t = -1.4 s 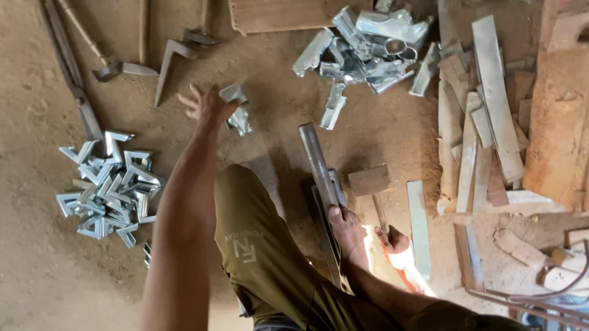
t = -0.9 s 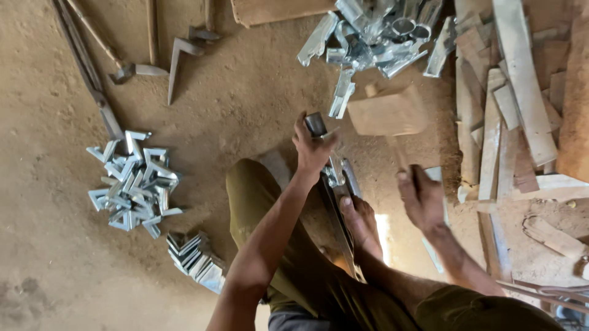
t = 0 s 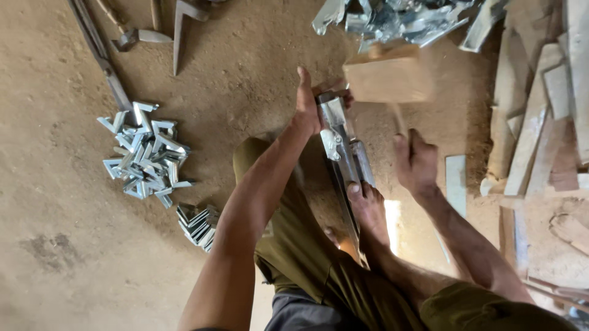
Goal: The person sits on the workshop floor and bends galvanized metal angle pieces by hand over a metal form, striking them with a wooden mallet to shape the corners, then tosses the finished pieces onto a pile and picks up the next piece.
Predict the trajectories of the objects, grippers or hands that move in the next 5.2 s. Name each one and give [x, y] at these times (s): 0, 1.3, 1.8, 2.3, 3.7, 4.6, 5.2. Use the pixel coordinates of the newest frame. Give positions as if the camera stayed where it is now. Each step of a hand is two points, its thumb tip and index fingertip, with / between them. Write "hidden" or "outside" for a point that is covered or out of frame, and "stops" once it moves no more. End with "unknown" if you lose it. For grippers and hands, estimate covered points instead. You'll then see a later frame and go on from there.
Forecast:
wooden mallet: [388, 78] [421, 129] [423, 125] [416, 131] [431, 126] [402, 131] outside
galvanized sheet metal piece: [333, 127] [341, 90] [325, 98] [342, 113] [336, 110] stops
left hand: [297, 69]/[345, 79] [343, 90]/[345, 71] [350, 100]/[304, 80] [316, 88]/[324, 87] [312, 92]/[342, 100] [308, 95]/[343, 100] [314, 95]/[331, 102]
right hand: [393, 141]/[396, 150] [419, 177]/[412, 193] [421, 179]/[416, 193] [413, 181]/[406, 193] [413, 180]/[406, 193] [410, 184]/[406, 195] [441, 196]/[426, 198]

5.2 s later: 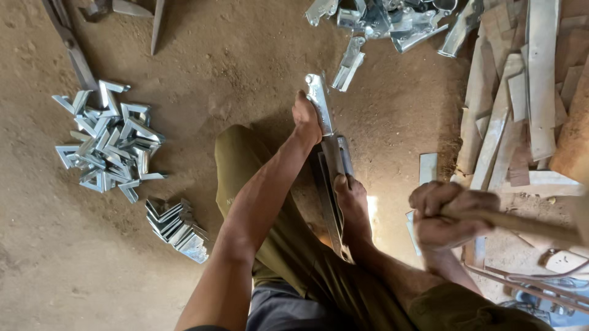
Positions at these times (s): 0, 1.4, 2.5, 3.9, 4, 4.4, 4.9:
wooden mallet: [561, 234] [491, 108] [383, 141] [402, 131] [402, 132] [401, 134] [385, 125]
galvanized sheet metal piece: [319, 105] [319, 105] outside stops
stack of nested metal angle pieces: [177, 229] [177, 229] [177, 229] [147, 213] [156, 187] [236, 72] [254, 38]
left hand: [298, 90]/[313, 99] [296, 78]/[332, 96] [187, 160]/[160, 129] [195, 206]/[172, 193] [192, 174]/[167, 154] [258, 75]/[222, 33] [272, 85]/[235, 43]
right hand: [420, 189]/[406, 192] [416, 171]/[403, 178] [328, 195]/[333, 186] [399, 182]/[405, 177] [399, 182]/[403, 179] [394, 186]/[400, 183] [385, 184]/[387, 180]

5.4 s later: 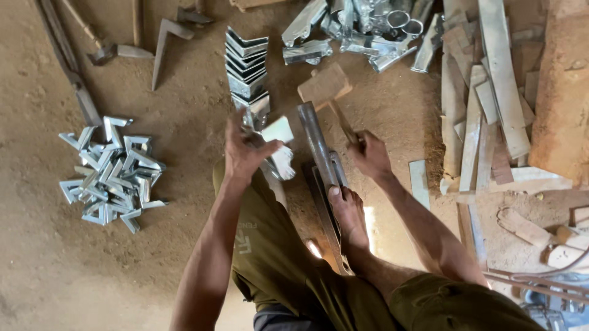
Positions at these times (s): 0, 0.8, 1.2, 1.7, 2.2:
wooden mallet: [325, 86] [350, 107] [345, 107] [414, 131] [368, 113]
galvanized sheet metal angle piece: [279, 147] [317, 143] [312, 144] [318, 134] [312, 143]
left hand: [278, 143]/[249, 111] [271, 88]/[288, 112] [271, 86]/[311, 100] [278, 79]/[334, 92] [296, 103]/[307, 106]
right hand: [352, 145]/[355, 142] [371, 156]/[371, 165] [365, 155]/[366, 165] [370, 157]/[367, 164] [373, 161]/[370, 179]

